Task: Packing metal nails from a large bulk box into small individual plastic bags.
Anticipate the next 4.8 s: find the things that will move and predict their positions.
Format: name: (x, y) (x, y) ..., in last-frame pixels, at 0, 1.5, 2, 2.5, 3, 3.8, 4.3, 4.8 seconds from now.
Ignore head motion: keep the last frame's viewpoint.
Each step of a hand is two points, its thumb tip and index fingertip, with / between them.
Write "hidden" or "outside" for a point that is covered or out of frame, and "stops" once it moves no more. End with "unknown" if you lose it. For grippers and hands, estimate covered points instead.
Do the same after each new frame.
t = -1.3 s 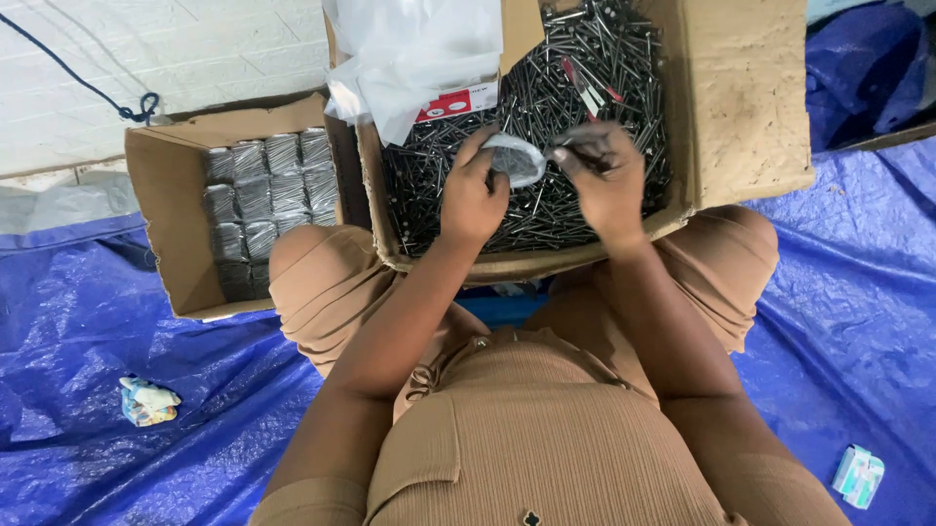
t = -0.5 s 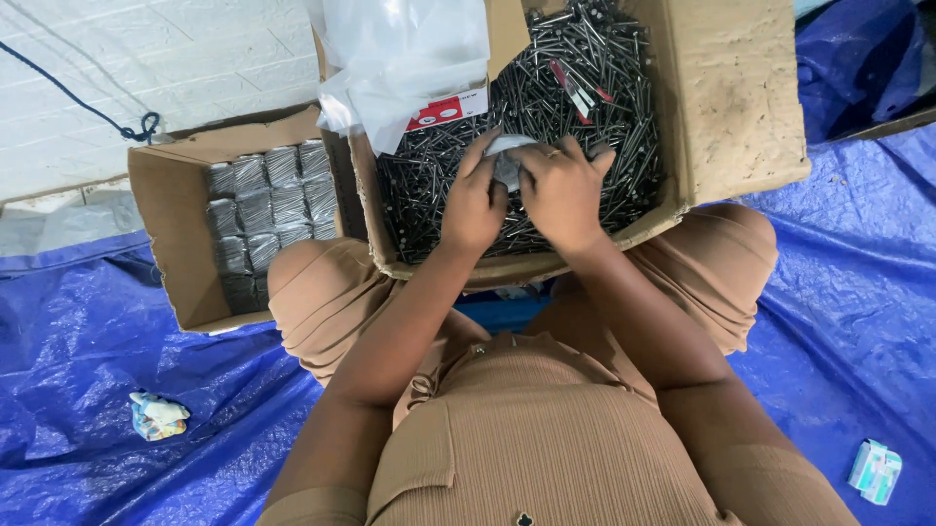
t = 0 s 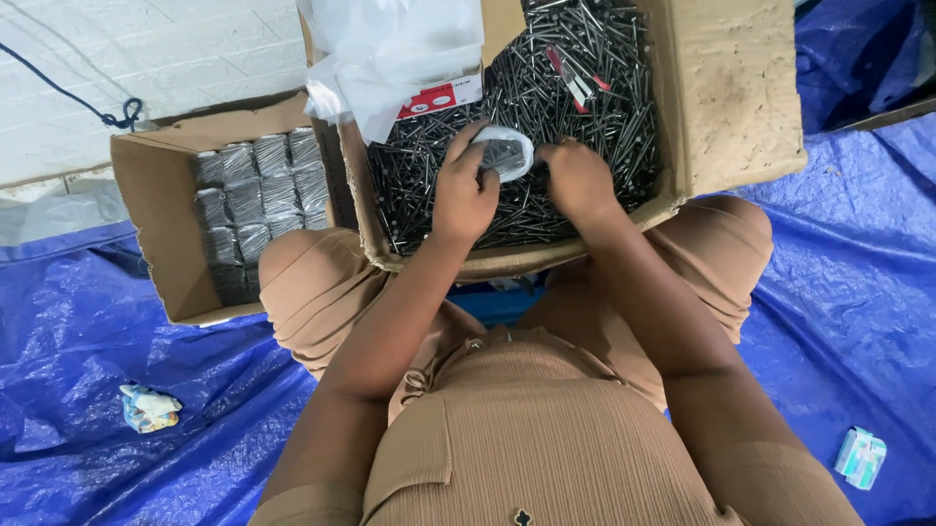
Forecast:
right hand: (554, 174)/(539, 163) (516, 151)/(510, 143) (548, 184)/(528, 173) (553, 172)/(544, 162) (585, 116)/(585, 106) (513, 134)/(514, 118) (526, 161)/(513, 178) (545, 185)/(534, 187)

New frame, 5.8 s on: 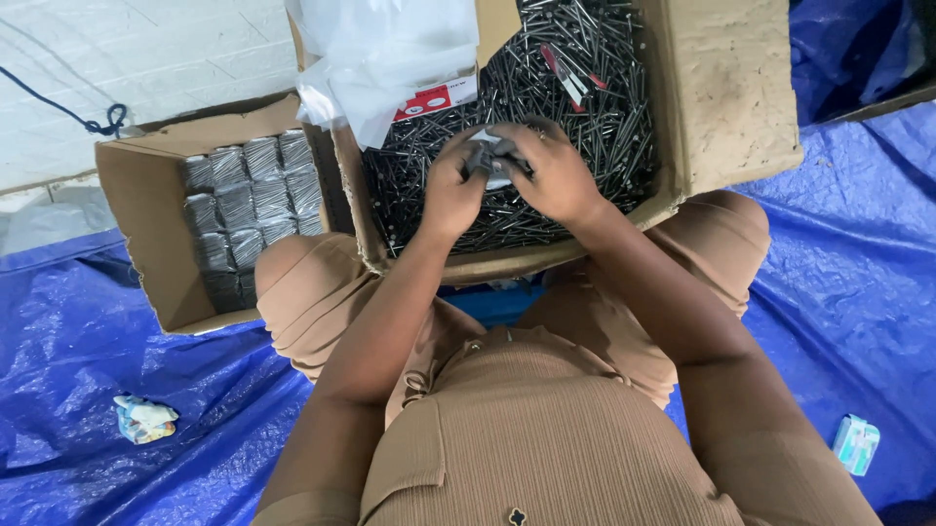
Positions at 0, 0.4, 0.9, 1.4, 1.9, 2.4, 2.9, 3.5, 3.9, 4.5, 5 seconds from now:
left hand: (485, 163)/(502, 156) (480, 167)/(498, 140) (479, 160)/(486, 129) (479, 161)/(486, 131) (480, 166)/(492, 138) (479, 162)/(489, 140) (473, 158)/(478, 129) (482, 162)/(488, 130) (485, 168)/(499, 142) (481, 161)/(486, 131) (484, 166)/(490, 136)
right hand: (505, 162)/(495, 131) (517, 155)/(519, 178) (523, 195)/(518, 188) (543, 175)/(533, 174) (505, 144)/(505, 128) (495, 164)/(484, 143) (531, 186)/(520, 195) (566, 150)/(567, 143) (508, 161)/(502, 157) (540, 194)/(538, 182) (569, 208)/(556, 186)

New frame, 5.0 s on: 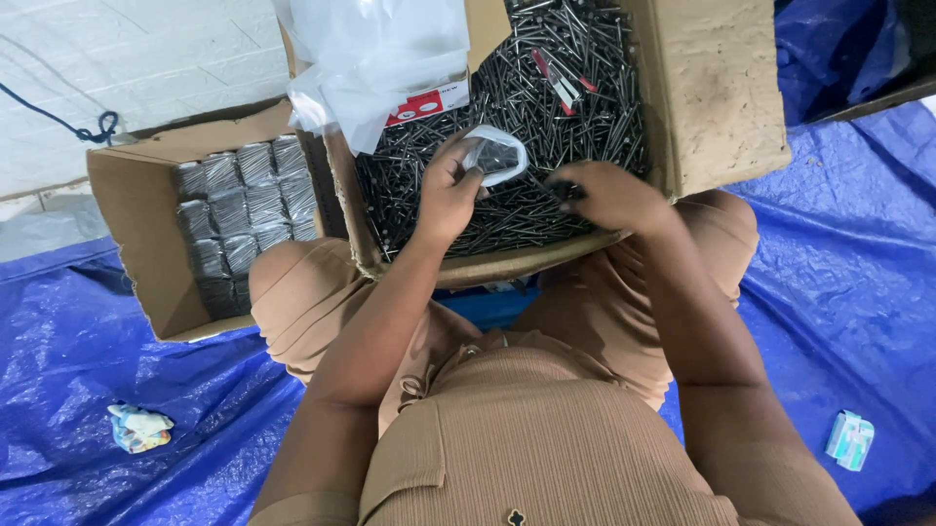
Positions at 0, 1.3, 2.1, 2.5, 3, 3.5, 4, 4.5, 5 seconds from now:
left hand: (476, 171)/(482, 141) (476, 162)/(483, 137) (476, 168)/(484, 140) (474, 168)/(484, 139) (477, 170)/(488, 141) (483, 167)/(502, 150) (484, 166)/(490, 137) (482, 171)/(494, 141) (487, 170)/(502, 147)
right hand: (561, 211)/(548, 190) (512, 226)/(512, 213) (567, 207)/(554, 187) (526, 208)/(511, 198) (523, 167)/(533, 120) (518, 167)/(509, 175) (524, 216)/(515, 209) (527, 213)/(517, 206) (513, 169)/(506, 174)

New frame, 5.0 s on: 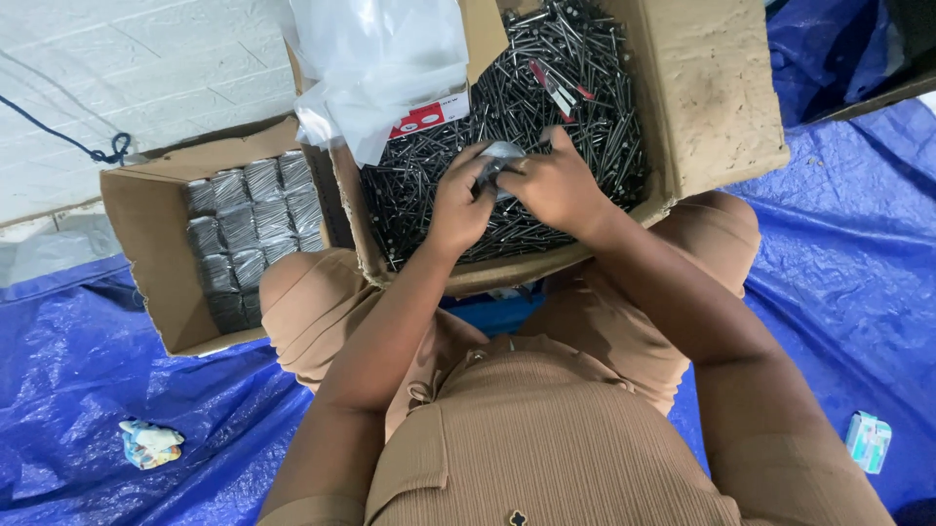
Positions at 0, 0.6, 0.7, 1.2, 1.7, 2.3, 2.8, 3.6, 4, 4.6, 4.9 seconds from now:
right hand: (514, 177)/(508, 181) (543, 220)/(531, 220) (540, 221)/(532, 224) (549, 200)/(549, 183) (517, 180)/(515, 186) (542, 200)/(543, 193) (551, 198)/(543, 190) (511, 184)/(504, 179) (541, 218)/(534, 211) (575, 190)/(570, 186) (522, 185)/(519, 186)

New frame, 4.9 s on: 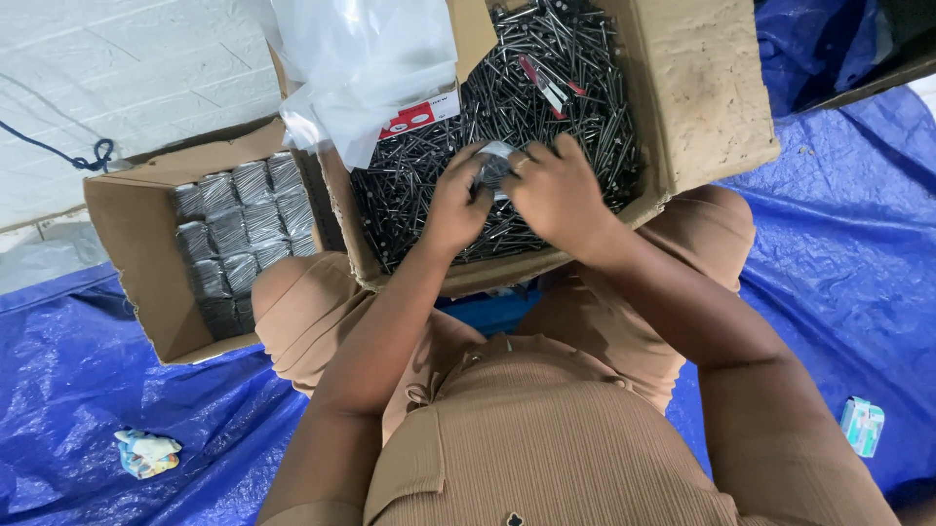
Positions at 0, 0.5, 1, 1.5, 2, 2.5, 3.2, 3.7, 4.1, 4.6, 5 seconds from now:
left hand: (488, 181)/(496, 151) (488, 180)/(500, 150) (481, 179)/(492, 148) (484, 181)/(493, 148) (484, 180)/(498, 152) (481, 176)/(488, 147) (479, 177)/(485, 146) (481, 178)/(492, 145) (480, 174)/(496, 157) (475, 175)/(487, 152) (471, 170)/(480, 144)
right hand: (514, 185)/(511, 186) (511, 167)/(511, 172) (512, 223)/(510, 230) (531, 168)/(537, 150) (503, 175)/(502, 186) (517, 229)/(509, 218) (538, 212)/(534, 199) (502, 170)/(503, 153) (501, 173)/(500, 176) (505, 178)/(494, 183) (526, 164)/(518, 132)

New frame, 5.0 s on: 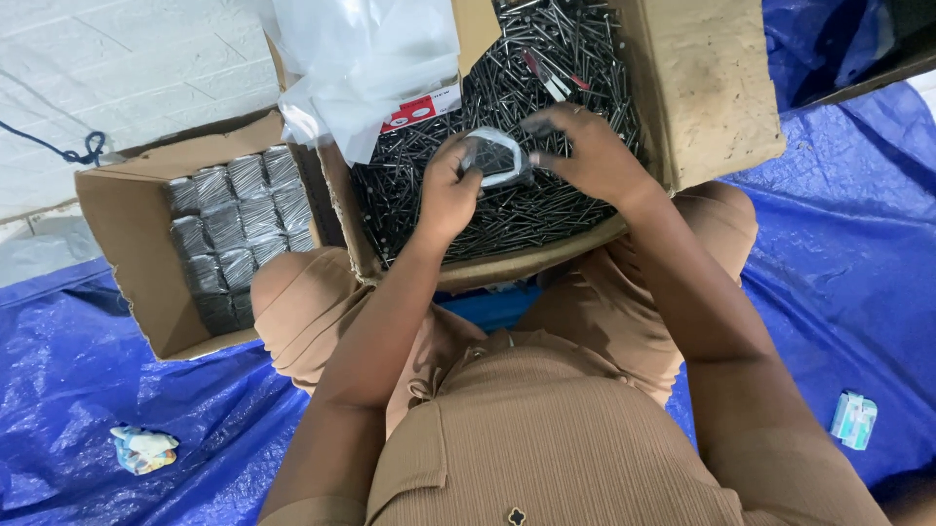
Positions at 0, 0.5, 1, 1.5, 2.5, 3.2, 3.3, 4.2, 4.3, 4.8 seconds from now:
left hand: (474, 166)/(483, 139) (482, 178)/(494, 149) (481, 182)/(490, 151) (480, 178)/(489, 150) (489, 179)/(496, 147) (484, 182)/(494, 155) (478, 184)/(489, 153) (474, 177)/(486, 147) (473, 175)/(485, 144) (475, 182)/(490, 151)
right hand: (531, 160)/(522, 127) (529, 164)/(523, 160) (518, 176)/(510, 161) (518, 171)/(513, 152) (519, 210)/(510, 215) (526, 220)/(516, 212) (532, 213)/(528, 204) (531, 214)/(525, 201) (538, 211)/(534, 199) (536, 154)/(544, 129)

